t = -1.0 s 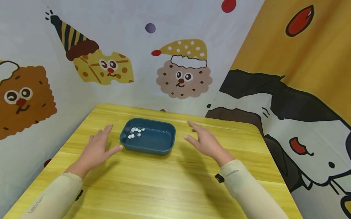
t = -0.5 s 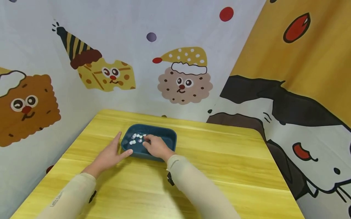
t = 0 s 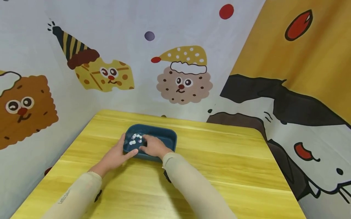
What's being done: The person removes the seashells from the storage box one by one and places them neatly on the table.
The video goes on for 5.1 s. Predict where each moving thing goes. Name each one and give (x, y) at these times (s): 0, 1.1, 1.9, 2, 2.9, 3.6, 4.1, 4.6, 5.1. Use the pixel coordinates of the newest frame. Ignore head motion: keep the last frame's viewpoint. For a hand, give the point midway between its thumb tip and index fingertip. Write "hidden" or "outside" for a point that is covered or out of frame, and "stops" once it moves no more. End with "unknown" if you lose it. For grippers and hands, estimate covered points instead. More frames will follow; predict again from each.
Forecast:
small white seashell with purple tint: (140, 141) hidden (186, 150) (187, 149) hidden (187, 149) stops
right hand: (141, 142) (142, 147) (187, 149) (187, 150) (157, 132) (131, 151) (142, 153) (149, 151) (147, 152)

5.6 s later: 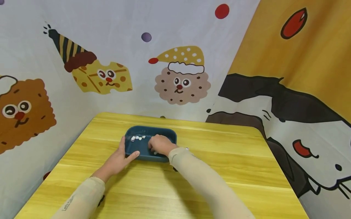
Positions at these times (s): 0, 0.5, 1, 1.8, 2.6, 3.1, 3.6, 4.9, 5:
small white seashell: hidden (178, 124) (191, 147) stops
small white seashell: (155, 153) (157, 152) (157, 152) (157, 152) hidden hidden hidden (182, 129) (194, 132)
right hand: (151, 151) (177, 123) (192, 146) (194, 146) (152, 152) (155, 154) (156, 155) (182, 129) (193, 134)

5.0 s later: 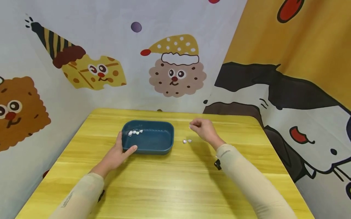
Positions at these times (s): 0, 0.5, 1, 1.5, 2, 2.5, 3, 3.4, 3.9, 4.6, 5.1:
small white seashell: (190, 125) (195, 143) (193, 142) stops
small white seashell: (141, 131) (141, 131) (141, 131) (141, 131) (141, 131) (147, 131) (153, 132) (158, 133) (198, 140) (197, 144) (195, 143)
small white seashell: (137, 133) (137, 133) (137, 133) (137, 133) (137, 133) (145, 138) (152, 144) stops
right hand: (189, 127) (197, 143) (195, 142) (187, 123) (139, 131) (137, 137) (151, 143) (157, 134) (197, 135) (196, 141) (194, 140)

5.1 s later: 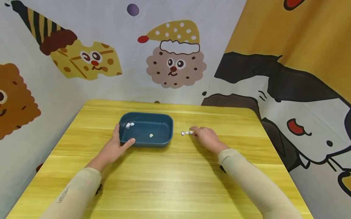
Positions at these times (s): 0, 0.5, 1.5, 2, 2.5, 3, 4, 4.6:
right hand: (193, 133) (191, 135) (173, 130) (149, 119) (147, 126) (144, 130) stops

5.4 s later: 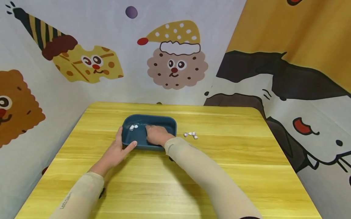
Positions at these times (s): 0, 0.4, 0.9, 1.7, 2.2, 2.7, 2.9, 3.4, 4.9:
small white seashell: (136, 127) (136, 127) (136, 127) (133, 129) (140, 128) (148, 127) (182, 120) (205, 136) (202, 138)
right hand: (147, 131) (143, 128) (142, 128) (132, 130) (132, 134) (151, 129) (185, 123) (210, 137) (130, 139)

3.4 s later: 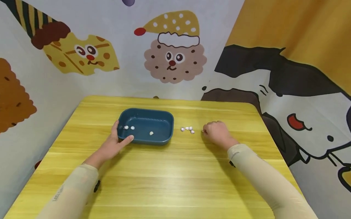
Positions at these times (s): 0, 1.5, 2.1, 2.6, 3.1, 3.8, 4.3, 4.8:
small white seashell: (126, 127) hidden hidden (169, 120) (204, 128) (202, 131) stops
right hand: (207, 132) (126, 134) (128, 136) (171, 122) (204, 128) (201, 133) (201, 127) (154, 121)

